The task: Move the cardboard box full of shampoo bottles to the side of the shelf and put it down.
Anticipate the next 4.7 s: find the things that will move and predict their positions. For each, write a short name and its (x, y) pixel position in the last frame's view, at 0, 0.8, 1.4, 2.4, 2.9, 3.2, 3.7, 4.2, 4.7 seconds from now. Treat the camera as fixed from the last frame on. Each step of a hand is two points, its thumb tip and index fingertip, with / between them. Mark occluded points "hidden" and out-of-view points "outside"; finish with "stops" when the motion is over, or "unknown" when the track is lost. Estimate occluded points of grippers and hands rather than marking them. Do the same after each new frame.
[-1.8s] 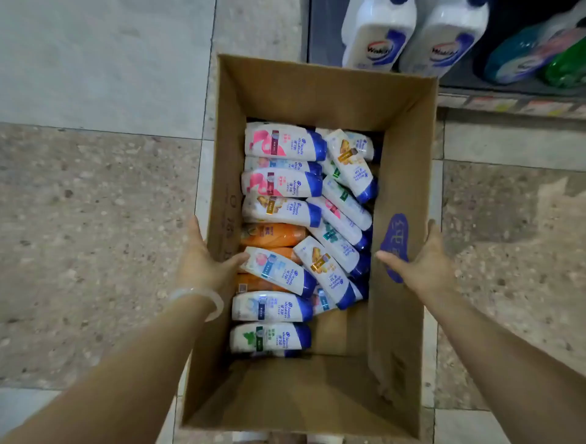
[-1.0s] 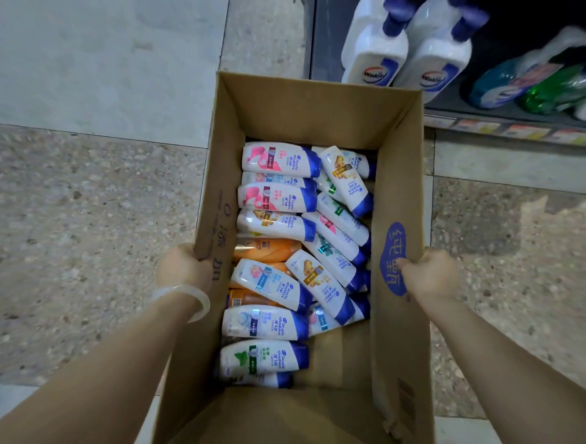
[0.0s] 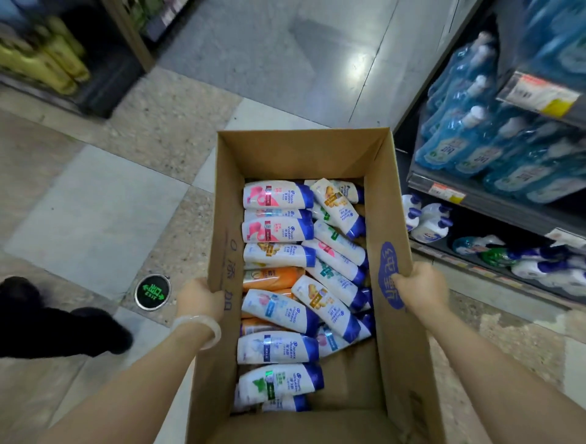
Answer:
open cardboard box: (309, 298) (263, 92) outside outside outside outside outside outside outside
pink-label white shampoo bottle: (277, 195) (222, 2) outside outside outside outside outside outside outside
pink-label white shampoo bottle: (277, 229) (228, 39) outside outside outside outside outside outside outside
pink-label white shampoo bottle: (334, 260) (288, 64) outside outside outside outside outside outside outside
brown-label white shampoo bottle: (278, 255) (232, 55) outside outside outside outside outside outside outside
brown-label white shampoo bottle: (325, 308) (280, 95) outside outside outside outside outside outside outside
left hand: (223, 294)/(223, 295) (170, 52)/(174, 52) outside outside outside outside outside outside outside
right hand: (393, 273)/(396, 281) (339, 22)/(340, 33) outside outside outside outside outside outside outside

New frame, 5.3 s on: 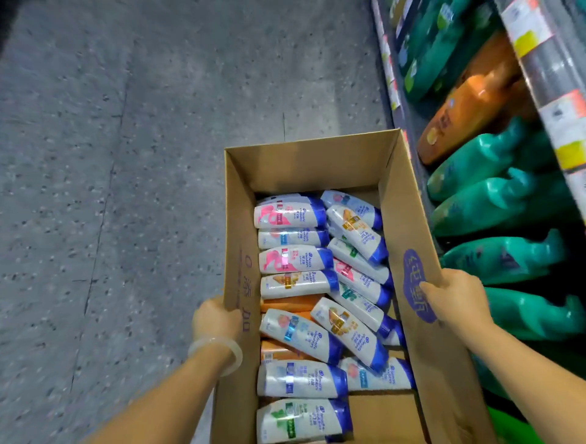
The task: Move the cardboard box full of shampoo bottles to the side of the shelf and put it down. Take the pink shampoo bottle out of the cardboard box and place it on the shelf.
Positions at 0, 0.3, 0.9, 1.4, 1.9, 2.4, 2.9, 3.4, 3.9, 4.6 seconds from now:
open cardboard box: (330, 298) (341, 290) (340, 283) (329, 300) stops
pink-label white shampoo bottle: (289, 215) (302, 219) (302, 217) (302, 217) (302, 217) (302, 217) (307, 216) (307, 212) (364, 178) hidden
pink-label white shampoo bottle: (295, 259) (305, 253) (305, 253) (305, 253) (305, 253) (305, 253) (307, 252) (316, 250) (398, 228) hidden
pink-label white shampoo bottle: (287, 200) (304, 207) (304, 205) (307, 199) (307, 199) (307, 199) (307, 199) (307, 199) (307, 199) hidden
brown-label white shampoo bottle: (299, 284) (307, 274) (308, 274) (311, 270) (311, 270) (311, 270) (311, 270) (311, 270) (311, 270) hidden
brown-label white shampoo bottle: (349, 333) (348, 314) (350, 314) (350, 314) (350, 314) (350, 314) (350, 314) (350, 314) hidden hidden
left hand: (233, 315)/(241, 315) (266, 302)/(261, 306) (263, 299)/(258, 301) (297, 325)/(283, 301) (271, 268)/(278, 247) (302, 232)/(307, 215) (297, 222)/(302, 206) (300, 226)/(301, 209) (359, 207)/(356, 180) unknown
right hand: (422, 281)/(427, 288) (402, 279)/(411, 288) (403, 280)/(417, 282) (396, 385)/(412, 363) (348, 362)/(365, 368) (302, 292)/(300, 305) (303, 243)/(307, 259) (310, 233)/(318, 257) (364, 217)/(399, 237) unknown

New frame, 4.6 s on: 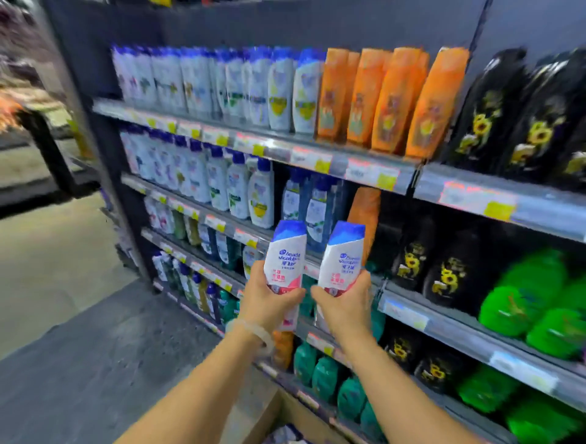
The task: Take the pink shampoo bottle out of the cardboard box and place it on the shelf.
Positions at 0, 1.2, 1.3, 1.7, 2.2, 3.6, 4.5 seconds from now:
pink-label white shampoo bottle: (284, 272) (16, 127) (27, 119) (50, 78) (89, 63) (116, 79) (119, 79)
pink-label white shampoo bottle: (338, 273) (85, 117) (86, 107) (98, 67) (116, 69) (131, 82) (133, 82)
left hand: (303, 290)/(281, 270) (44, 144)/(22, 128) (53, 133)/(31, 119) (71, 89)/(53, 79) (99, 72)/(90, 63) (119, 91)/(113, 85) (120, 92)/(117, 86)
right hand: (312, 288)/(343, 277) (62, 127)/(89, 114) (68, 117)/(92, 105) (83, 76)/(101, 67) (104, 73)/(118, 68) (122, 94)/(135, 84) (125, 93)/(138, 84)

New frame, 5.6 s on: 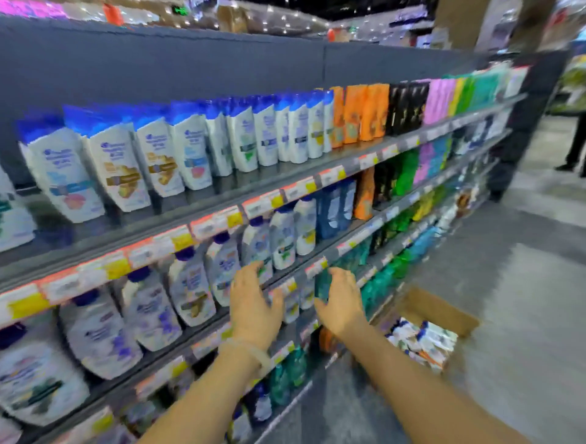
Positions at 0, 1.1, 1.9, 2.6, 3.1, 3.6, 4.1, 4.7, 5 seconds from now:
pink-label white shampoo bottle: hidden hidden (427, 313) (427, 313) (407, 366) (407, 367) (407, 368) (415, 310) (429, 279)
pink-label white shampoo bottle: hidden hidden hidden (394, 348) (394, 348) (392, 349) (390, 350) (399, 302) (412, 279)
left hand: (281, 284)/(261, 261) (483, 219)/(463, 213) (454, 245)/(441, 248) (427, 334)/(426, 346) (409, 381)/(406, 392) unknown
right hand: (315, 292)/(330, 265) (516, 219)/(518, 209) (457, 228)/(444, 220) (419, 306)/(408, 303) (397, 344)/(387, 340) unknown

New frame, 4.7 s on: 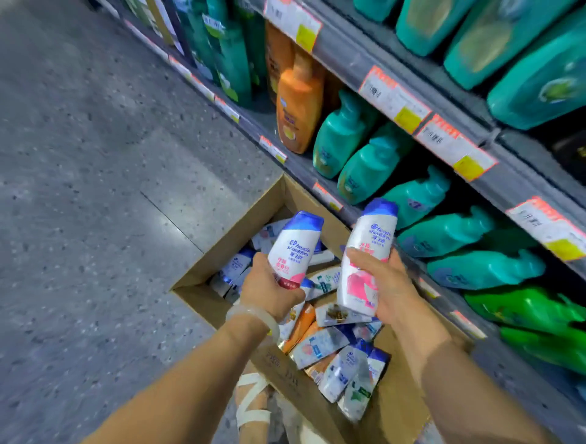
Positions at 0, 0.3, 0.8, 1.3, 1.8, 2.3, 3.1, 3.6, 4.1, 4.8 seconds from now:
pink-label white shampoo bottle: (289, 259) (287, 231) hidden hidden hidden hidden hidden hidden hidden hidden
pink-label white shampoo bottle: (366, 258) (411, 246) hidden hidden hidden hidden hidden hidden hidden hidden
left hand: (305, 289)/(279, 268) (320, 276)/(270, 234) unknown
right hand: (346, 252)/(361, 240) (356, 265)/(399, 223) unknown

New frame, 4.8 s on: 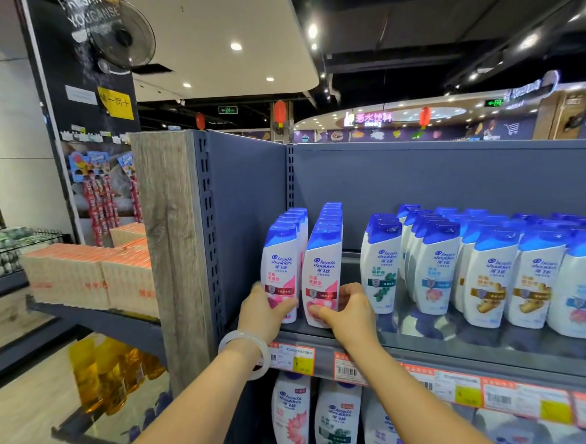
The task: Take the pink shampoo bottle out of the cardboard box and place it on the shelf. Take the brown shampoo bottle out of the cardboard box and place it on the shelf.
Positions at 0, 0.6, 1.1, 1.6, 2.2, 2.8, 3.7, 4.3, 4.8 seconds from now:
left hand: (293, 297)/(276, 286) (304, 307)/(274, 285) (362, 393)/(325, 334) outside unknown
right hand: (308, 305)/(333, 292) (306, 305)/(332, 294) (378, 385)/(403, 336) outside unknown

